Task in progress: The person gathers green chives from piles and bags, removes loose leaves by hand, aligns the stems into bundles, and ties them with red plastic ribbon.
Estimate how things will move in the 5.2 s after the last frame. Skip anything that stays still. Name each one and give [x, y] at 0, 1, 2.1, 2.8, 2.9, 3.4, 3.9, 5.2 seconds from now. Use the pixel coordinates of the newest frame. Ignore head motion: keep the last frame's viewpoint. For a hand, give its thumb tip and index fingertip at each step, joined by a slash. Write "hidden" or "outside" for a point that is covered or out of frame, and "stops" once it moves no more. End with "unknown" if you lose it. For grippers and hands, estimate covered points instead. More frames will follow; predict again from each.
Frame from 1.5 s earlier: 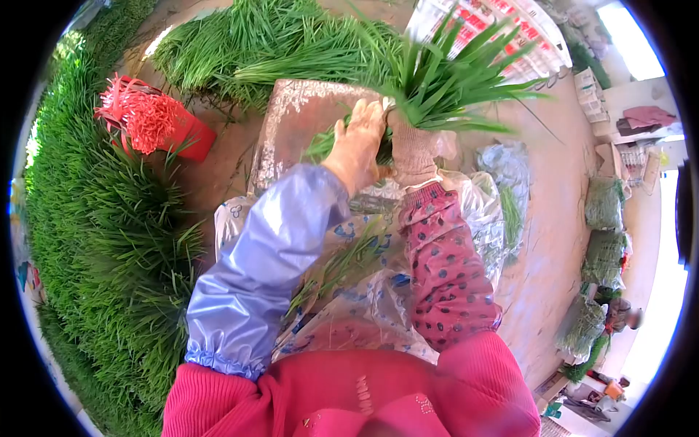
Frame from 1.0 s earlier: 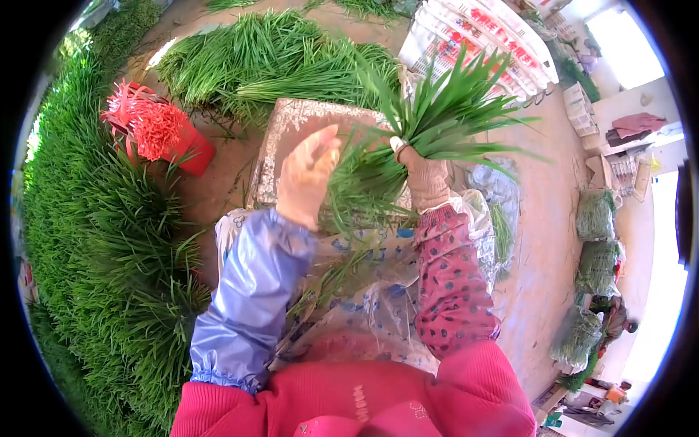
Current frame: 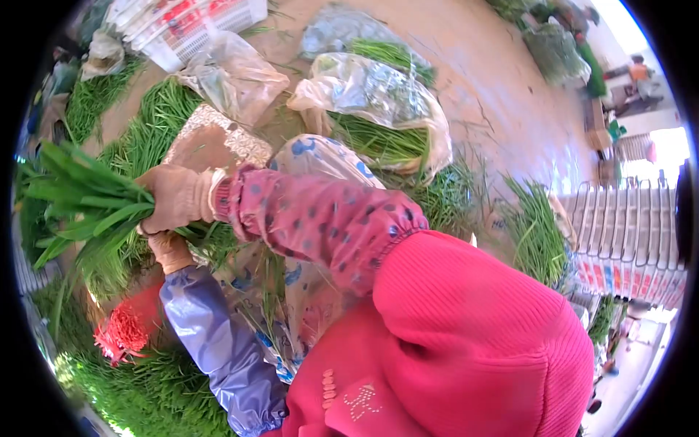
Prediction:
bunch of green chives: [126, 205] [243, 284] [312, 255] [310, 269] [314, 263] [344, 225] [320, 218] [322, 225]
left hand: [160, 207]/[161, 195] [224, 272]/[233, 249] [306, 328]/[305, 321] [319, 330]/[316, 319] [322, 330]/[320, 317] [311, 287]/[325, 253] [292, 242]/[311, 187] [289, 230]/[319, 178]
right hand: [145, 230]/[132, 210] [243, 313]/[216, 302] [431, 145]/[425, 138] [384, 178]/[378, 180] [424, 158]/[420, 160] [413, 178]/[407, 147] [472, 176]/[463, 171] [378, 170]/[376, 160]

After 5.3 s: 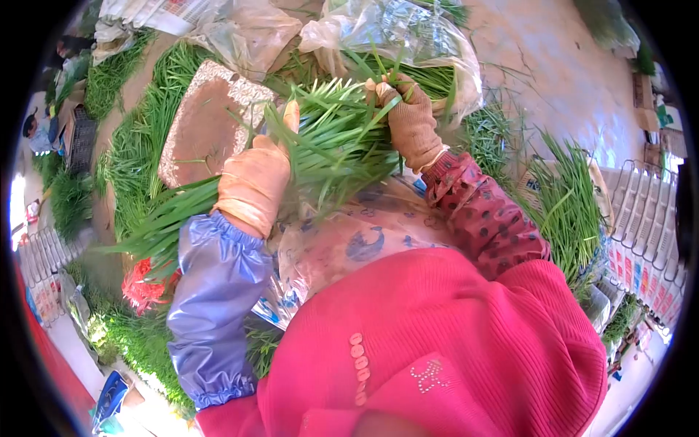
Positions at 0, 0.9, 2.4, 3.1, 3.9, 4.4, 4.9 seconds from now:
bunch of green chives: [295, 158] [321, 172] [294, 155] [300, 154] [298, 155] [269, 169] [259, 172]
left hand: [260, 157]/[287, 107] [281, 168]/[346, 143] [240, 181]/[259, 126] [261, 182]/[274, 134] [238, 177]/[279, 138] [224, 184]/[266, 145] [217, 177]/[267, 146]
right hand: [373, 88]/[370, 81] [452, 113]/[457, 113] [412, 182]/[410, 189] [458, 153]/[453, 98] [437, 119]/[431, 115] [401, 78]/[403, 83] [392, 106]/[393, 106]

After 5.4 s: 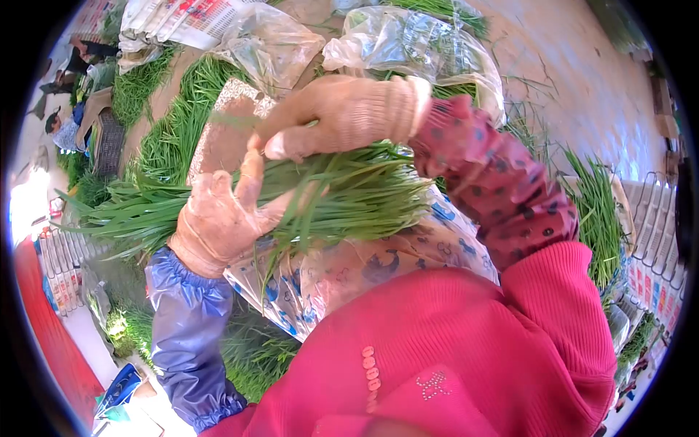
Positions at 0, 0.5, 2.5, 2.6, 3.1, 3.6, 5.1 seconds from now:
bunch of green chives: [289, 202] [268, 213] [251, 251] [249, 247] [261, 249] hidden [239, 253]
left hand: [250, 190]/[300, 178] [213, 224]/[223, 188] [255, 306]/[261, 287] [254, 300]/[264, 283] [276, 302]/[268, 273] unknown
right hand: [287, 144]/[280, 133] [379, 166]/[369, 164] [238, 159]/[235, 165] [234, 130]/[231, 137] [219, 218]/[205, 190] unknown

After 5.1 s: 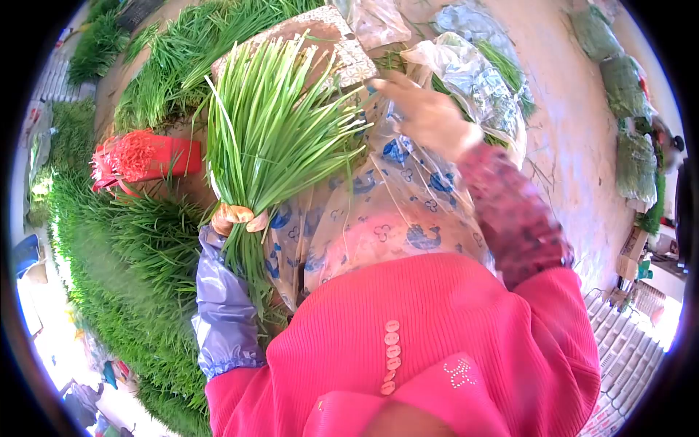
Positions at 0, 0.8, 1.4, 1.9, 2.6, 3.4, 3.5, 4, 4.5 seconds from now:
bunch of green chives: [268, 147] [260, 148] [263, 146] [259, 146] [265, 151] [259, 151] [263, 150] [268, 153] [243, 156]
left hand: [247, 214]/[272, 208] [243, 221]/[268, 194] [242, 220]/[265, 199] [244, 219]/[268, 196] [245, 219]/[272, 193] [249, 217]/[276, 188] [250, 217]/[276, 187] [249, 207]/[276, 195] [227, 232]/[240, 230]
right hand: [404, 118]/[386, 85] [349, 142]/[355, 146] [333, 104]/[336, 105] [314, 98]/[300, 81] [362, 29]/[366, 30] [318, 114]/[319, 59] [311, 123]/[314, 79] [317, 97]/[316, 97] [503, 86]/[502, 86]

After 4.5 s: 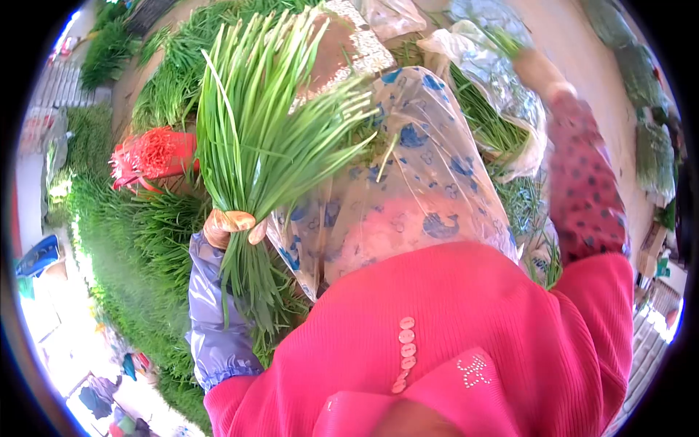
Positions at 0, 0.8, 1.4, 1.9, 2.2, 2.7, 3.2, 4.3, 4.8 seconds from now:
bunch of green chives: [260, 147] [302, 92] [351, 148] [350, 169] [350, 164] [354, 185] [348, 195] [372, 169] [364, 180]
left hand: [245, 223]/[259, 220] [248, 149]/[265, 76] [259, 186]/[337, 155] [294, 215]/[342, 189] [324, 217]/[332, 199] [326, 237]/[341, 210] [288, 159]/[291, 137] [364, 195]/[366, 152] [366, 190]/[349, 138]
right hand: [521, 73]/[520, 72] [334, 37]/[290, 50] [367, 46]/[325, 50] [353, 62]/[316, 71] [347, 71]/[314, 83] [375, 87]/[348, 94] [383, 93]/[363, 117] [467, 31]/[450, 30] [379, 147]/[389, 147]

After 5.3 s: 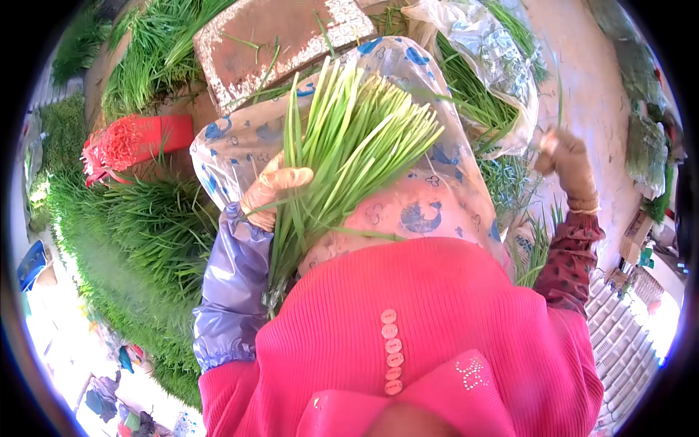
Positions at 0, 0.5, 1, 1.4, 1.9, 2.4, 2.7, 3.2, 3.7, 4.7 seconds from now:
bunch of green chives: [333, 164] [331, 172] [341, 158] [331, 162] [320, 165] [319, 164] [305, 168] [324, 158] [333, 160] [337, 172]
left hand: [307, 171]/[326, 145] [311, 161]/[332, 142] [329, 176]/[337, 141] [321, 195]/[322, 151] [304, 189]/[311, 148] [301, 187]/[314, 144] [303, 193]/[311, 144] [307, 189]/[318, 150] [312, 187]/[315, 158] [357, 202]/[374, 171]
right hand: [549, 141]/[540, 140] [416, 164]/[414, 152] [471, 195]/[469, 187] [422, 130]/[422, 59] [400, 108]/[374, 69] [507, 121]/[505, 93] [338, 143]/[349, 110] [442, 36]/[437, 15] [387, 82]/[362, 77] outside

